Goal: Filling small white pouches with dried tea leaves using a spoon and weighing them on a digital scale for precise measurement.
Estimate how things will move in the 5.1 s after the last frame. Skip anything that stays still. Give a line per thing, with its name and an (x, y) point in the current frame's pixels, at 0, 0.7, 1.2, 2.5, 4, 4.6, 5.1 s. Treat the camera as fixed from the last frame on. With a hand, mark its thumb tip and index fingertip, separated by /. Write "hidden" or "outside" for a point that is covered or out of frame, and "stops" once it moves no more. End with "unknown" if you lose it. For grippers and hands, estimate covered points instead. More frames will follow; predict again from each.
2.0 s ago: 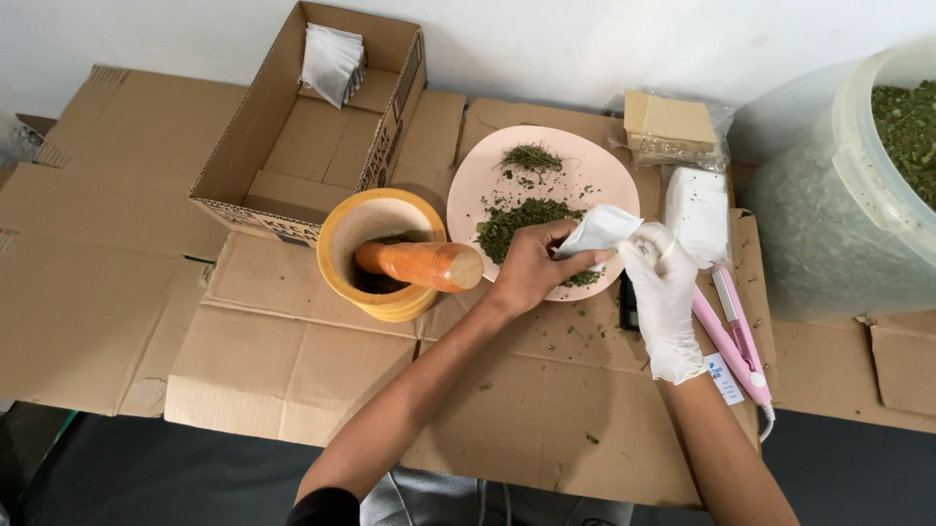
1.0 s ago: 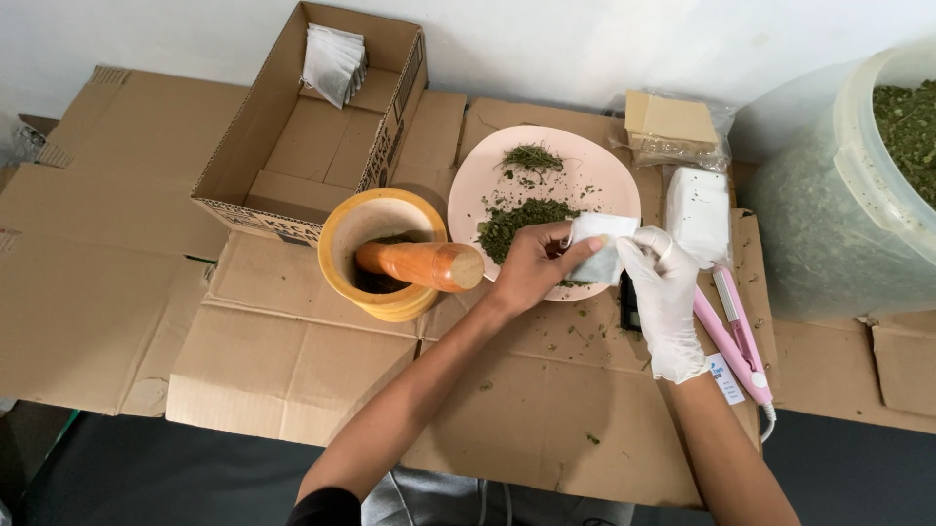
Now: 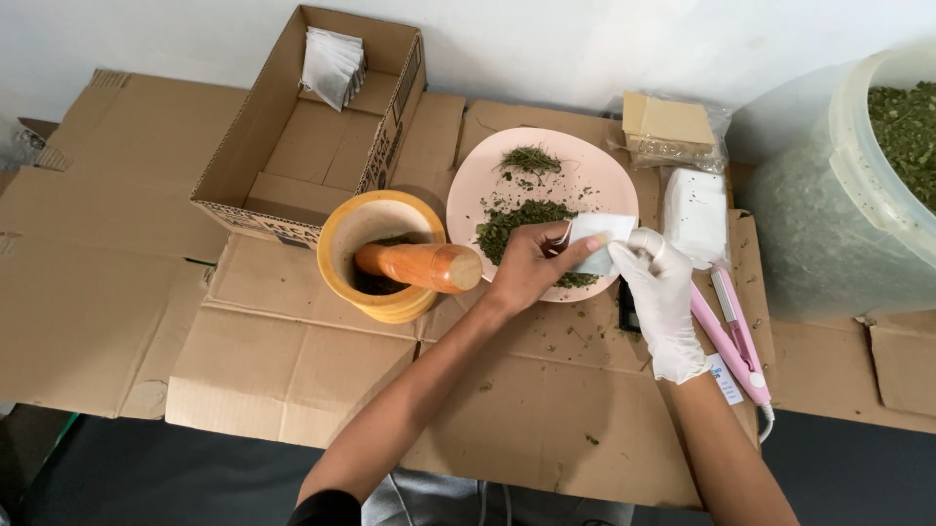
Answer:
small white tea pouch: (600, 243) (609, 244) (603, 244) (603, 241) (593, 244) (600, 246) (624, 253)
left hand: (597, 242)/(596, 240) (615, 261)/(613, 238) (590, 240)/(595, 244) (603, 261)/(604, 250) (575, 230)/(582, 219) (590, 248)/(595, 249) (611, 257)/(621, 257)
right hand: (616, 248)/(614, 251) (622, 241)/(624, 236) (611, 248)/(613, 246) (625, 245)/(625, 243) (620, 241)/(618, 239) (685, 326)/(664, 316) (684, 332)/(661, 292)

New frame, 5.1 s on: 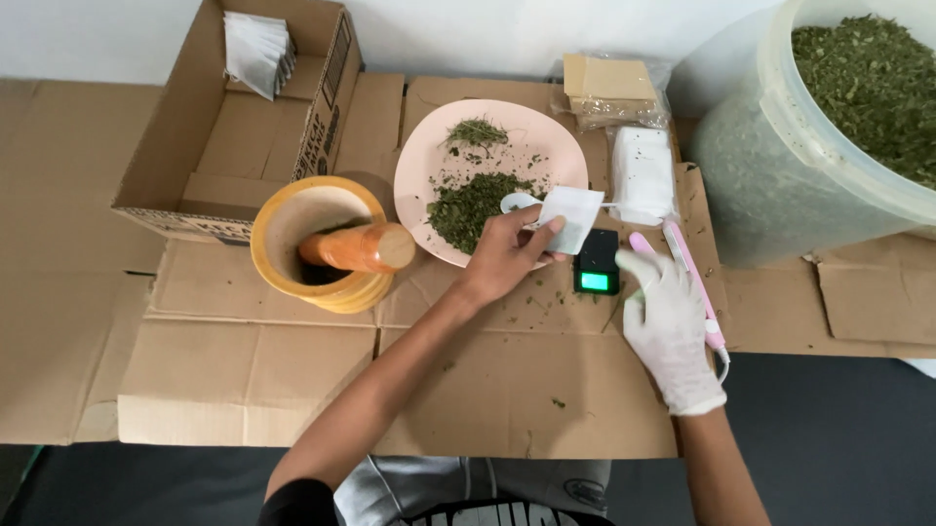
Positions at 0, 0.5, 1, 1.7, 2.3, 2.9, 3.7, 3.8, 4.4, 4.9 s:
small white tea pouch: (570, 219) (599, 232) (608, 261) (608, 260) (607, 259) (607, 259) (602, 259) (602, 259) (609, 247) (611, 243)
left hand: (556, 224)/(567, 224) (585, 236)/(577, 222) (602, 236)/(591, 220) (593, 274)/(589, 234) (575, 217)/(578, 215) (576, 224)/(577, 221) (575, 223)/(577, 220) (575, 225)/(577, 220) (578, 223)/(579, 220) (597, 236)/(592, 223)
right hand: (639, 292)/(612, 255) (633, 261)/(605, 233) (670, 243)/(651, 226) (633, 261)/(626, 240) (661, 251)/(642, 244) (659, 255)/(637, 252) (650, 260)/(632, 265) (648, 258)/(635, 263) (624, 243)/(635, 247) (632, 245)/(632, 244)

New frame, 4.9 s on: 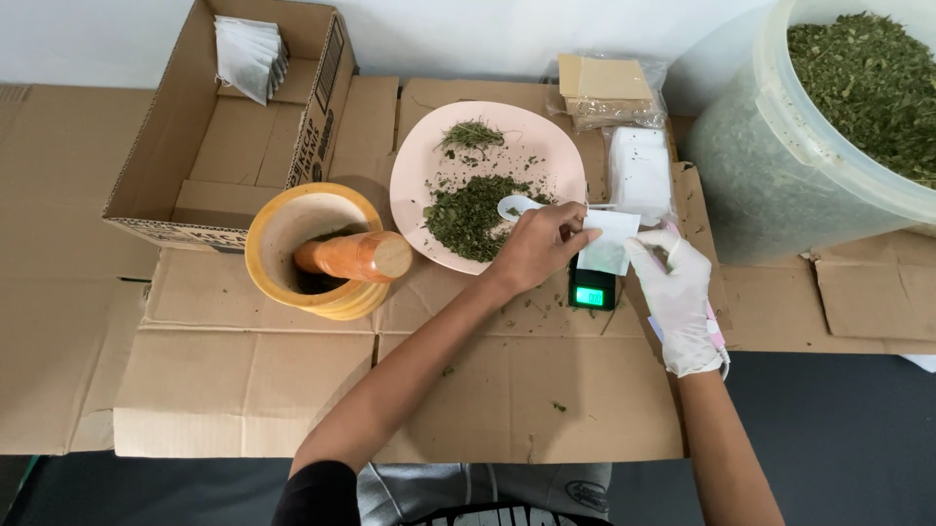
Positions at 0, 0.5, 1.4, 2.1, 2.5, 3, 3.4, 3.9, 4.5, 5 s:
left hand: (592, 234)/(588, 222) (577, 225)/(577, 188) (574, 220)/(573, 194) (576, 244)/(579, 210) (584, 239)/(583, 211) (579, 230)/(578, 210) (578, 229)/(578, 209) (578, 227)/(577, 208) (579, 222)/(579, 204) (617, 242)/(620, 225)
right hand: (628, 243)/(628, 242) (631, 238)/(645, 242) (637, 240)/(650, 241) (634, 243)/(632, 236) (636, 242)/(632, 236) (634, 257)/(610, 257) (640, 251)/(623, 250) (634, 242)/(629, 233) (619, 251)/(634, 218) (621, 250)/(633, 225)

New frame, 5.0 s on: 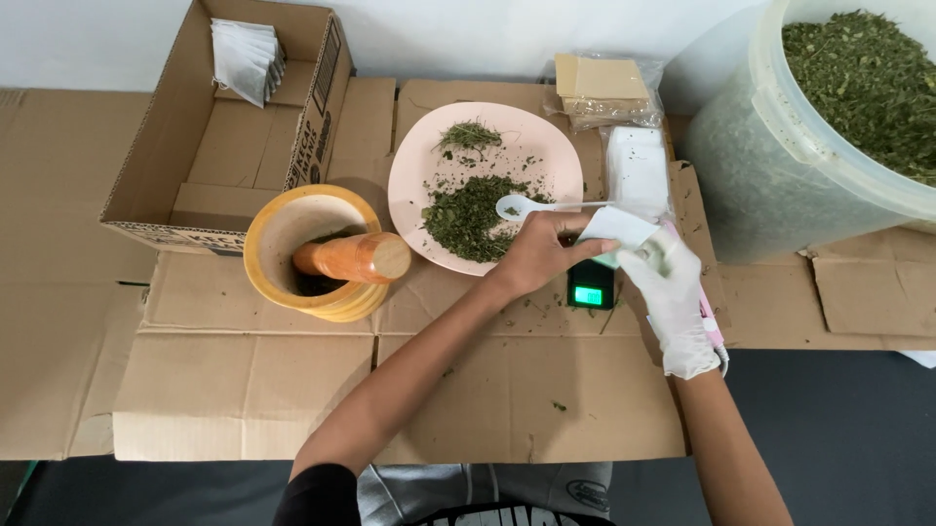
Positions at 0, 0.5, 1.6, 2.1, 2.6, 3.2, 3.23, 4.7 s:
small white tea pouch: (616, 232) (614, 238) (597, 249) stops
left hand: (615, 241)/(618, 224) (606, 218)/(599, 239) (579, 206)/(582, 211) stops
right hand: (618, 249)/(630, 225) (626, 246)/(630, 247) (640, 236)/(639, 238) (635, 292)/(620, 305) (647, 301)/(616, 301) (639, 300)/(615, 300) (639, 301)/(615, 301) (623, 315)/(619, 315)

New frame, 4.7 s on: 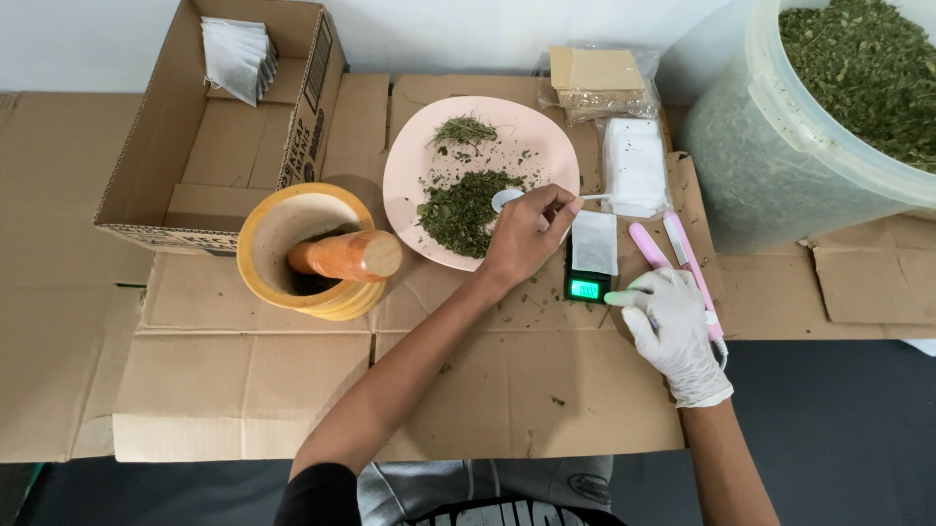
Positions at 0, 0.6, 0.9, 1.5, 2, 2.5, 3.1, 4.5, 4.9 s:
left hand: (572, 199)/(575, 209) (574, 199)/(575, 210) (574, 199)/(575, 208) (573, 199)/(576, 210) (575, 201)/(575, 212) (575, 200)/(578, 208) (577, 205)/(580, 193) (574, 220)/(552, 237) (574, 219)/(553, 237)
right hand: (622, 310)/(617, 309) (629, 304)/(614, 296) (626, 306)/(619, 304) (624, 308)/(626, 309) (650, 301)/(626, 293) (631, 250)/(639, 217) (630, 223)/(648, 175) (636, 223)/(645, 197) (637, 222)/(644, 199)

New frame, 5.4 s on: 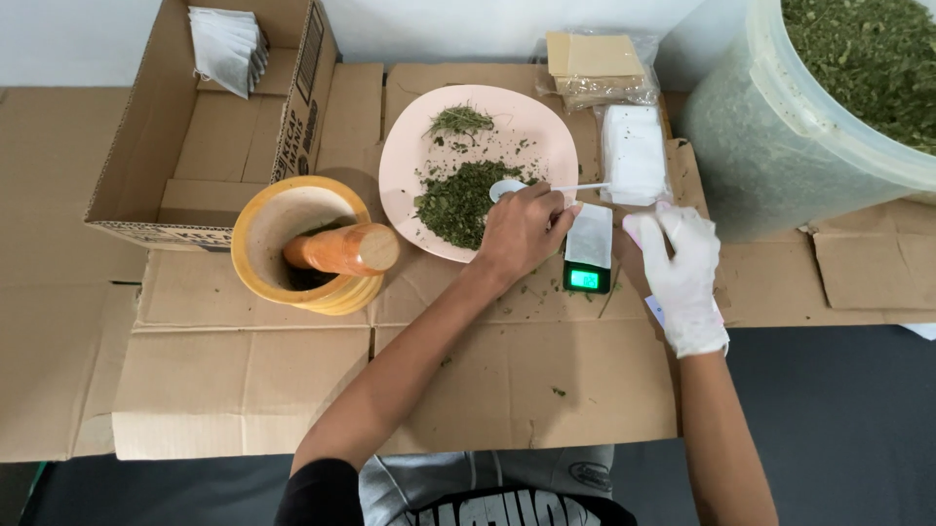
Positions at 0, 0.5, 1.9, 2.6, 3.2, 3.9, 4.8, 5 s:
small white tea pouch: (589, 235) (589, 235) (589, 235) (614, 215) (603, 227) (593, 237) stops
left hand: (570, 206)/(549, 228) (570, 210)/(548, 229) (572, 208)/(551, 229) (589, 205)/(597, 186) (591, 210)/(572, 227) (570, 209)/(566, 202) (567, 211)/(564, 209) (568, 211)/(564, 211)
right hand: (638, 221)/(635, 221) (610, 290)/(612, 301) (605, 235)/(617, 196) (635, 222)/(659, 180) (626, 227)/(646, 192) (622, 227)/(634, 206) (641, 274)/(611, 285) (633, 273)/(602, 288)

